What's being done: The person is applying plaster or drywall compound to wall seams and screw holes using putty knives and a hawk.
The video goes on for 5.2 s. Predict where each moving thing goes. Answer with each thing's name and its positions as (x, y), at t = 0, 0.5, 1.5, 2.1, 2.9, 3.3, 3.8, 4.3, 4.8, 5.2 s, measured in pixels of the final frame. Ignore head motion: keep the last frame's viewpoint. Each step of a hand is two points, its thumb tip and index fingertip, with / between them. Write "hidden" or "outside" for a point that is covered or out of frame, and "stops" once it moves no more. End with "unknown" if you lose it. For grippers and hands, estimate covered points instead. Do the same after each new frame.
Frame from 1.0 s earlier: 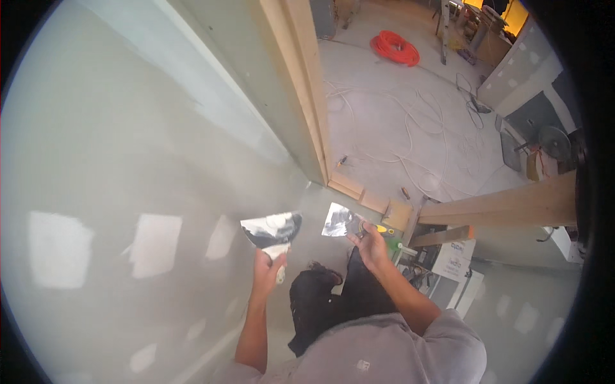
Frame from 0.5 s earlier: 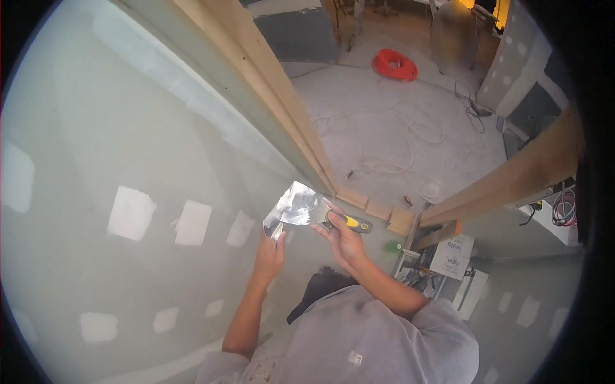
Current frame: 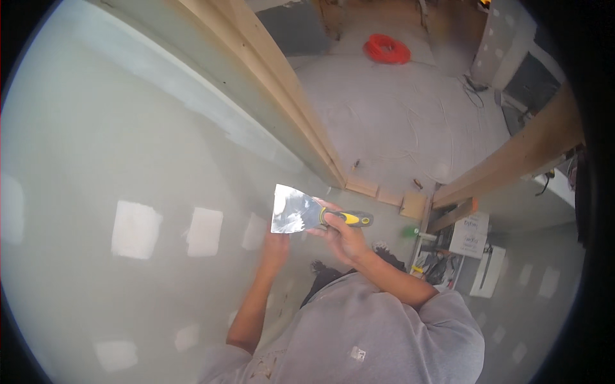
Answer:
wide putty knife with white handle: (282, 257) (286, 276) (290, 277) (284, 278) (294, 279) (292, 275) (289, 269) (298, 226) (277, 251) (269, 277)
putty knife with yellow-black handle: (317, 214) (329, 207) (309, 182) (324, 197) (319, 184) (313, 177) (315, 175) (317, 223) (339, 206) (321, 195)
left hand: (288, 229)/(284, 216) (288, 285)/(282, 283) (292, 287)/(288, 287) (288, 288)/(282, 289) (295, 288)/(292, 289) (294, 286)/(289, 285) (292, 277)/(287, 276) (292, 229)/(301, 226) (269, 254)/(276, 250) (265, 278)/(270, 277)
right hand: (329, 212)/(315, 200) (334, 205)/(332, 201) (304, 175)/(308, 177) (322, 194)/(326, 193) (315, 180)/(317, 179) (310, 176)/(312, 174) (318, 172)/(317, 171) (332, 234)/(313, 225) (338, 204)/(340, 201) (322, 192)/(325, 191)

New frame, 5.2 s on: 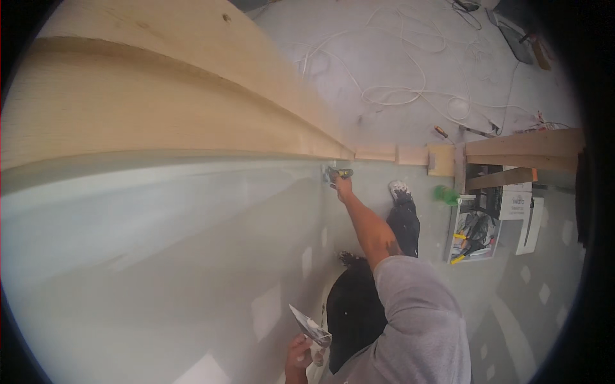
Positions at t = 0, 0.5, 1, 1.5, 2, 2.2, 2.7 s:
wide putty knife with white handle: (314, 332) (322, 330) (316, 334) (300, 319) (350, 294) (361, 299) (331, 267)
putty knife with yellow-black handle: (334, 174) (334, 173) (318, 169) (373, 214) (463, 341) (491, 317) (419, 265)
left hand: (310, 337)/(314, 331) (313, 335)/(319, 326) (307, 344)/(316, 337) (295, 329)/(301, 318) (336, 315)/(344, 296) (340, 322)/(351, 299) (333, 290)/(341, 271)
right hand: (335, 170)/(337, 168) (332, 168)/(331, 165) (315, 163)/(313, 160) (388, 210)/(368, 193) (465, 347)/(467, 333) (484, 332)/(487, 314) (444, 259)/(409, 284)

